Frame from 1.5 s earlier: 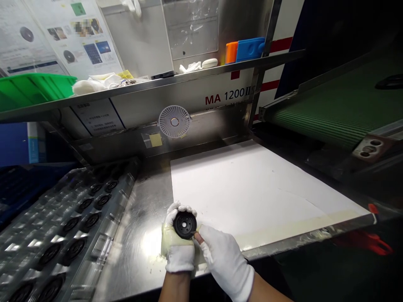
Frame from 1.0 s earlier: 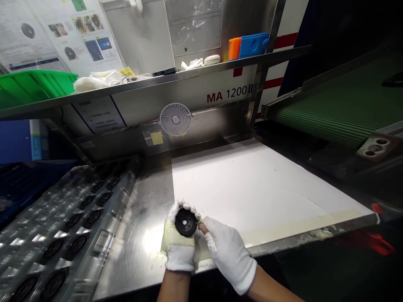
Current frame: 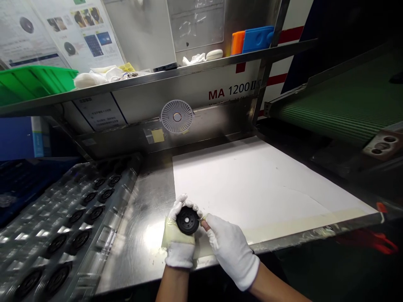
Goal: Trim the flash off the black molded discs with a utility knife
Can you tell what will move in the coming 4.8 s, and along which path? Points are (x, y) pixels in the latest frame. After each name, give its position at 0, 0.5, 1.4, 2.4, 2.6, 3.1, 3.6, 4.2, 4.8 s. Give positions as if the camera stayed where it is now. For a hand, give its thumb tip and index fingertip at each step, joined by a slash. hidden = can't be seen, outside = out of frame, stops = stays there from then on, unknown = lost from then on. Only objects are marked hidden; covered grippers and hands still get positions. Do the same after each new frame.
black molded disc: (188, 221) (188, 220) (188, 217) (188, 219) (190, 220) (203, 220) (203, 214) (199, 211) (201, 218)
utility knife: (203, 221) (202, 222) (200, 227) (205, 227) (212, 220) (223, 215) (235, 208) (211, 221) (234, 208)
left hand: (182, 205)/(183, 198) (182, 201)/(182, 200) (184, 203)/(185, 193) (184, 202)/(184, 200) (187, 201)/(189, 200) (198, 200)/(200, 197) (197, 194)/(199, 192) (193, 192)/(192, 190) (200, 227)/(200, 192)
right hand: (206, 223)/(206, 232) (205, 225)/(204, 233) (204, 226)/(203, 235) (207, 228)/(205, 240) (214, 220)/(217, 233) (213, 213)/(220, 225) (238, 210)/(233, 214) (215, 222)/(216, 234) (229, 207)/(234, 217)

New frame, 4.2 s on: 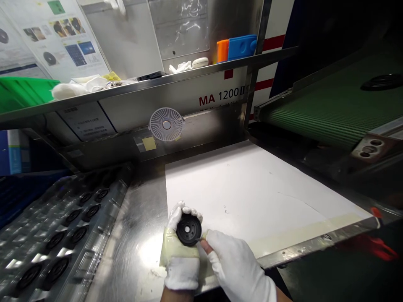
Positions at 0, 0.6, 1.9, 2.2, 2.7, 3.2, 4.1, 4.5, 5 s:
black molded disc: (188, 230) (191, 238) (194, 248) (195, 248) (195, 247) (196, 248) (196, 254) stops
utility knife: (202, 240) (226, 224) (217, 235) (218, 241) (221, 236) (230, 223) (218, 241) (225, 228) (265, 207)
left hand: (182, 208)/(181, 205) (189, 250)/(191, 206) (191, 254)/(196, 213) (193, 252)/(196, 215) (193, 250)/(195, 213) (184, 228)/(197, 218) (186, 224)/(203, 232) (185, 222)/(200, 229) (185, 223)/(204, 226)
right hand: (206, 241)/(208, 255) (220, 224)/(227, 235) (212, 232)/(220, 241) (213, 242)/(226, 251) (216, 235)/(226, 247) (229, 221)/(226, 226) (221, 238)/(227, 247) (223, 227)/(224, 236) (248, 204)/(260, 218)

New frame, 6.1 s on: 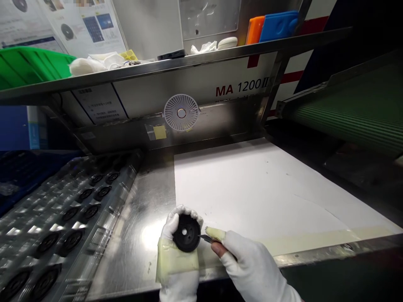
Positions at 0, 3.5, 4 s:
black molded disc: (186, 233) (145, 199) (145, 199)
utility knife: (213, 241) (223, 210) (229, 204)
black molded disc: hidden (210, 247) (203, 220)
left hand: (178, 216)/(182, 210) (190, 210)/(199, 210) (183, 197)/(185, 191)
right hand: (218, 245)/(208, 236) (220, 218)/(219, 219) (229, 206)/(229, 215)

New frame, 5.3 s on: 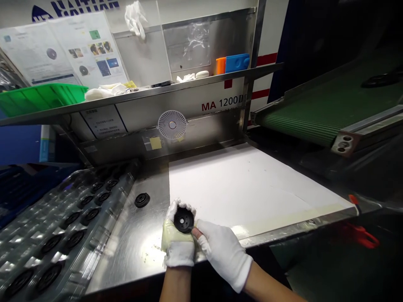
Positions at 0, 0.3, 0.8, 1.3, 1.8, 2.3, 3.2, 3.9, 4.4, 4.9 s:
utility knife: (196, 229) (198, 219) (199, 222) (197, 229) (200, 228) (197, 234) (198, 231) (196, 235) (197, 233) (198, 232)
left hand: (178, 203)/(177, 205) (177, 201)/(177, 200) (180, 206)/(182, 196) (180, 202)/(179, 195) (182, 202)/(180, 200) stops
right hand: (196, 228)/(199, 236) (198, 221)/(200, 230) (200, 224)/(199, 229) (198, 229)/(200, 238) (200, 228)/(203, 237) (200, 231)/(201, 239) (200, 232)/(201, 240) (198, 236)/(199, 243) (200, 234)/(201, 242) (200, 233)/(199, 238)

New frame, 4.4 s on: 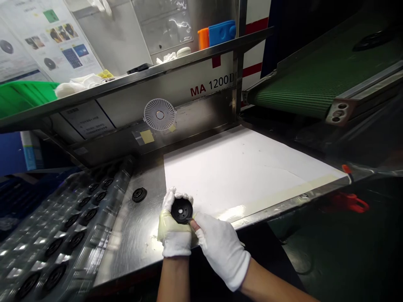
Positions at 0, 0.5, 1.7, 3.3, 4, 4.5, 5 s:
utility knife: (192, 221) (193, 219) (194, 218) (193, 218) (219, 214) (217, 217) (214, 220)
black molded disc: (181, 211) (179, 213) (179, 215) (178, 213) (186, 210) (203, 205) (202, 220)
left hand: (176, 194)/(172, 191) (174, 196)/(172, 192) (173, 200)/(171, 195) (169, 200)/(166, 196) (171, 194)/(175, 190) (189, 190)/(192, 185) (200, 206)/(199, 197)
right hand: (195, 221)/(197, 228) (195, 220)/(195, 224) (196, 220)/(195, 226) (195, 221)/(196, 230) (222, 218)/(218, 221) unknown

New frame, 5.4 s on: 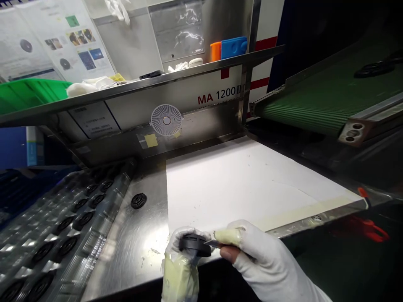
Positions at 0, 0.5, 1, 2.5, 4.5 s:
utility knife: (217, 244) (211, 252) (207, 263) (239, 270) (207, 242)
black molded disc: (195, 246) (195, 248) (194, 250) (198, 260) (208, 274)
left hand: (199, 236)/(194, 232) (197, 242)/(190, 236) (196, 243)/(190, 237) (200, 247)/(205, 239) (199, 243)/(210, 232)
right hand: (226, 247)/(216, 240) (219, 252)/(204, 248) (217, 263)/(207, 264) (243, 248)/(230, 246) (209, 249)/(201, 248)

